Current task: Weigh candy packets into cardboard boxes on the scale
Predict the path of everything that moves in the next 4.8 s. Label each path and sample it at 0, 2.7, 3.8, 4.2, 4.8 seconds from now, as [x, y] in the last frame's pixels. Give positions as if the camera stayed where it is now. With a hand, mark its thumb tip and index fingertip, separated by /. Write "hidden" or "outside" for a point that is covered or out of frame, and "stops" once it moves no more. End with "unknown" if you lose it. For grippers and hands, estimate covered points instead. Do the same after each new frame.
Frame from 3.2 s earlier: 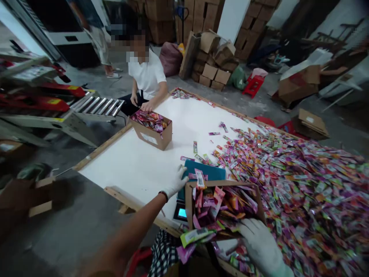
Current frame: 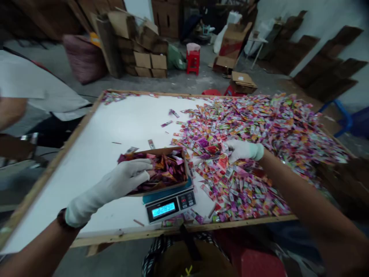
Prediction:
few candy packets: hidden hidden hidden [208, 188] [175, 165]
left hand: [151, 173]/[150, 173] [116, 183]/[118, 176] [104, 206]/[105, 201] [101, 208]/[101, 204] [101, 214]/[101, 211]
right hand: [226, 162]/[221, 156] [218, 167]/[213, 163] unknown

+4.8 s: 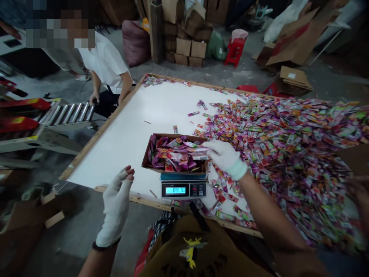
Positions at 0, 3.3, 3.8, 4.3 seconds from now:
cardboard box of candy packets: hidden outside [226, 162] [181, 152]
left hand: [134, 174]/[133, 172] [291, 188]/[300, 204] unknown
right hand: [206, 151]/[199, 148] outside [251, 186]/[247, 186] [206, 170]/[214, 160]

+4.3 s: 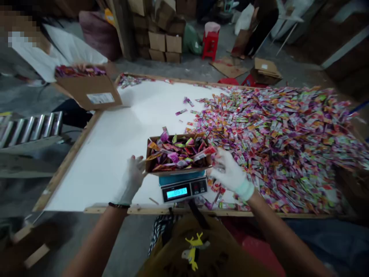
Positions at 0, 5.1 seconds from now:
right hand: [208, 169]/[213, 157] [222, 130]/[225, 134]

